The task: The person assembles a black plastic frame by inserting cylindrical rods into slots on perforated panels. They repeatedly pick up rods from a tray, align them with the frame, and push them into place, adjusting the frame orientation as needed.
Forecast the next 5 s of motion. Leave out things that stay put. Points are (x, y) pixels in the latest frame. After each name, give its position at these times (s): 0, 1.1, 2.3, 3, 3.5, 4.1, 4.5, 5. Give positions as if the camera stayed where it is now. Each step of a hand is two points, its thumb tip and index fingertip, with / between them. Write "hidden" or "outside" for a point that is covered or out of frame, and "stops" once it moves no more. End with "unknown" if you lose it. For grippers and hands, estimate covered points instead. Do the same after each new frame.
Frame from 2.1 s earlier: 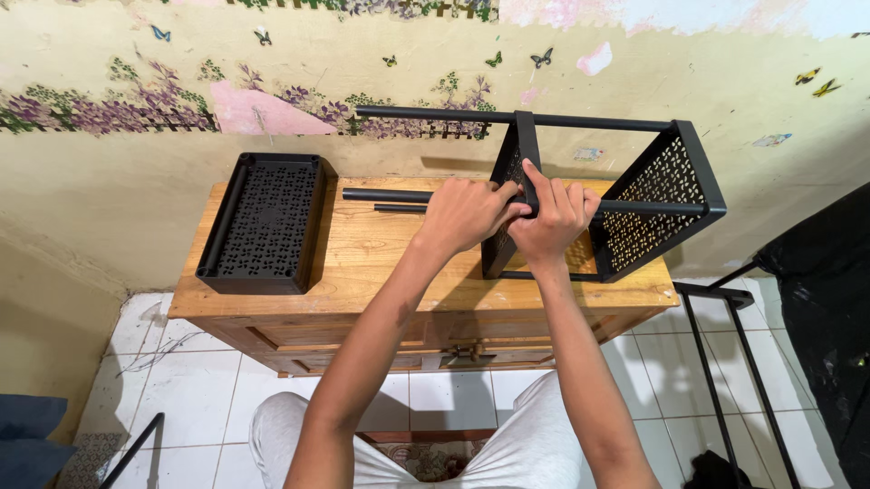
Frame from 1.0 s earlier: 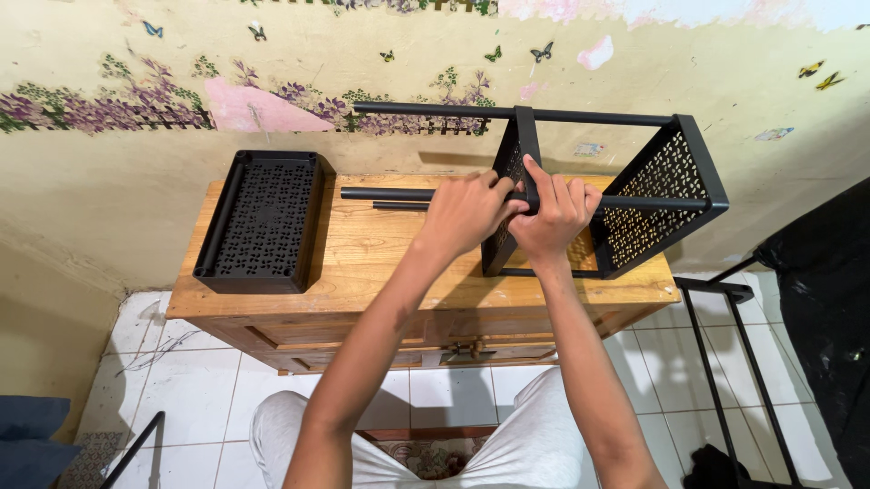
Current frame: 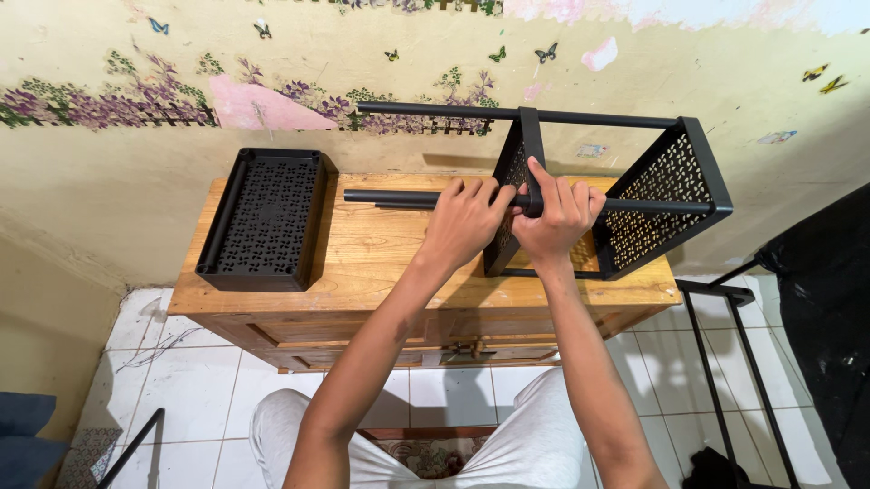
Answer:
black plastic rack frame: (595, 194) (595, 195) (597, 195) (596, 194) (597, 195) (592, 191) (592, 171) (592, 171)
black cylindrical rod: (434, 198) (434, 201) (436, 200) (435, 202) (437, 232) (456, 255) (474, 256) (441, 287)
left hand: (512, 205)/(504, 192) (519, 214)/(523, 189) (520, 215)/(524, 189) (528, 212)/(515, 197) (515, 214)/(512, 194) (459, 207)/(460, 192) (461, 229)/(448, 200) (388, 258)/(402, 243)
right hand: (530, 186)/(533, 161) (538, 198)/(535, 163) (535, 201)/(535, 162) (533, 204)/(533, 160) (519, 185)/(536, 156) (513, 199)/(540, 161) (481, 285)/(485, 259) (461, 309)/(461, 286)

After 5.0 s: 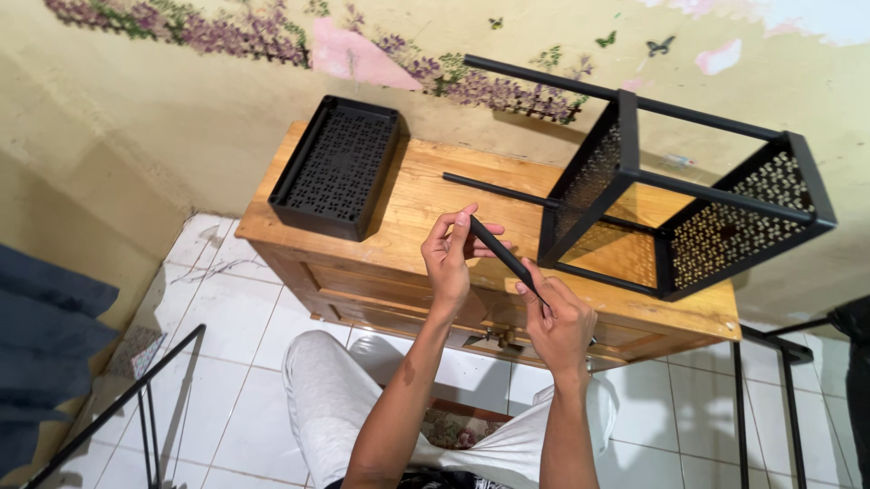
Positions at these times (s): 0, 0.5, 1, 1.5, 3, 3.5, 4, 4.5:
black cylindrical rod: (506, 257) (468, 259) (482, 263) (459, 248) (361, 224) (356, 147) (344, 144) (329, 146)
left hand: (461, 217)/(477, 207) (493, 260)/(426, 220) (455, 245)/(429, 222) (396, 237)/(380, 218) (353, 229)/(349, 224) (328, 165)/(315, 150) (301, 179)/(293, 162) (312, 190)/(294, 160)
right hand: (520, 283)/(526, 260) (492, 290)/(495, 269) (490, 283)/(499, 261) (514, 270)/(517, 251) (366, 260)/(374, 245) (336, 174)/(332, 159) (336, 190)/(320, 163) (336, 188)/(317, 166)

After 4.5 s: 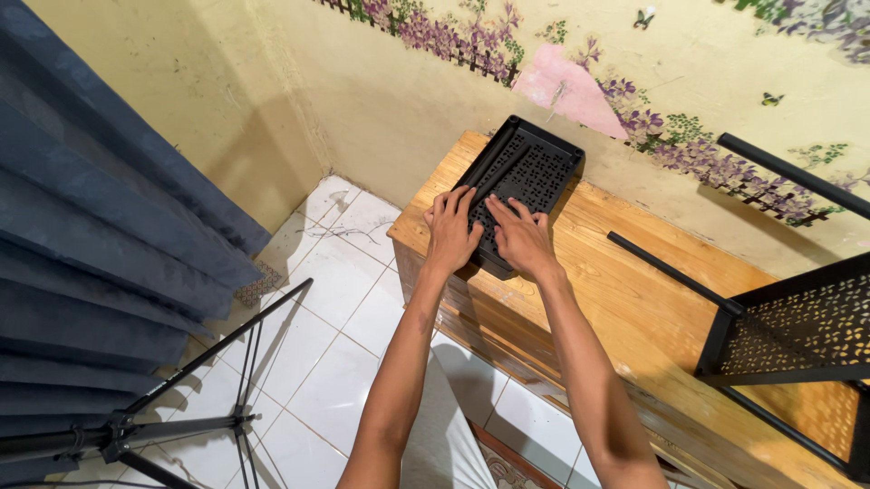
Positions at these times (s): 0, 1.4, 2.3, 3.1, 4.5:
black plastic rack frame: (802, 326) (802, 326) (802, 326) outside outside
left hand: (477, 227)/(471, 192) (464, 229)/(460, 195) (522, 232)/(523, 212) outside (790, 425)/(772, 391)
right hand: (501, 231)/(489, 202) (511, 251)/(472, 214) (623, 282)/(616, 272) outside (840, 446)/(845, 420)

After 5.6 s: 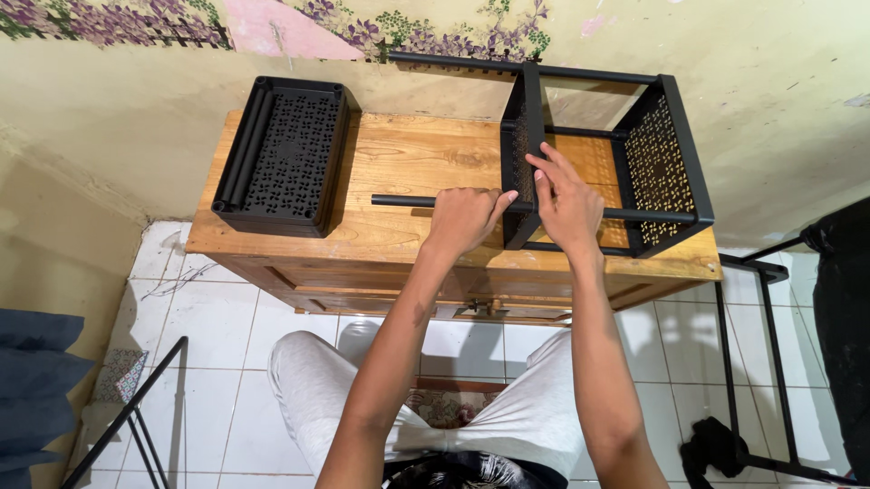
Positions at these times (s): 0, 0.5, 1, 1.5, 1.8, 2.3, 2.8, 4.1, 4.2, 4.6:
black plastic rack frame: (591, 156) (594, 155) (596, 154) (599, 155) (600, 156) (604, 156) (608, 157) (596, 109) (571, 93) (500, 96)
left hand: (516, 196)/(493, 209) (516, 202)/(495, 204) (520, 213)/(516, 193) (522, 213)/(496, 202) (522, 218)/(491, 201) (525, 219)/(494, 203) (529, 221)/(499, 208) (541, 190)/(545, 186) (534, 191)/(537, 187) (528, 184)/(530, 177)
right hand: (539, 174)/(529, 159) (540, 173)/(531, 160) (541, 170)/(531, 157) (544, 170)/(534, 157) (544, 171)/(533, 157) (546, 173)/(535, 158) (544, 178)/(555, 156) (536, 236)/(551, 209) (541, 240)/(552, 212) (563, 228)/(613, 194)

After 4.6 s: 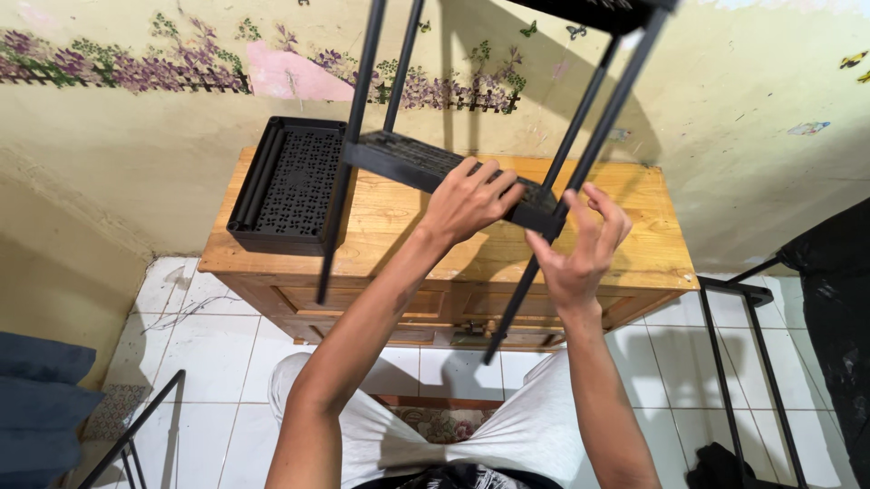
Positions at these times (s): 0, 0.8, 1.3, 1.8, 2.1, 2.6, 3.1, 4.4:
black plastic rack frame: (476, 122) (423, 175) (443, 213) (451, 245) (468, 220) (465, 120) (455, 139) (450, 153)
left hand: (504, 196)/(505, 190) (508, 205)/(511, 186) (544, 220)/(521, 184) (540, 226)/(519, 201) (568, 201)/(537, 154) (554, 174)/(546, 130) (531, 198)/(518, 169) (530, 187)/(505, 204)
right hand: (534, 229)/(569, 194) (566, 190)/(574, 177) (557, 173)/(560, 163) (542, 185)/(543, 174) (568, 154)/(563, 139) (576, 131)/(585, 119) (547, 176)/(555, 165) (562, 180)/(556, 202)

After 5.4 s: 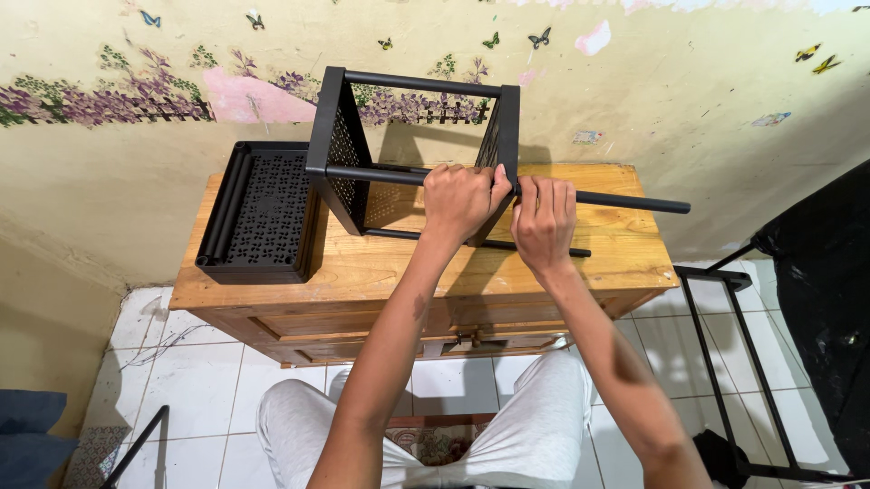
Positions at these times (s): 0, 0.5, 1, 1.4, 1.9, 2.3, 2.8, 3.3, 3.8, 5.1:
left hand: (501, 168)/(483, 190) (498, 158)/(482, 182) (499, 160)/(483, 180) (494, 163)/(481, 180) (495, 160)/(481, 180) (496, 160)/(484, 174) (494, 159)/(481, 178) (494, 151)/(482, 167) (495, 161)/(483, 178) (494, 158)/(482, 177)
right hand: (527, 196)/(525, 179) (532, 152)/(529, 177) (523, 192)/(530, 189) (533, 171)/(544, 177) (553, 186)/(550, 185) (536, 190)/(539, 179) (541, 165)/(541, 165) (533, 184)/(536, 183) (527, 167)/(526, 171) (522, 180)/(522, 167)

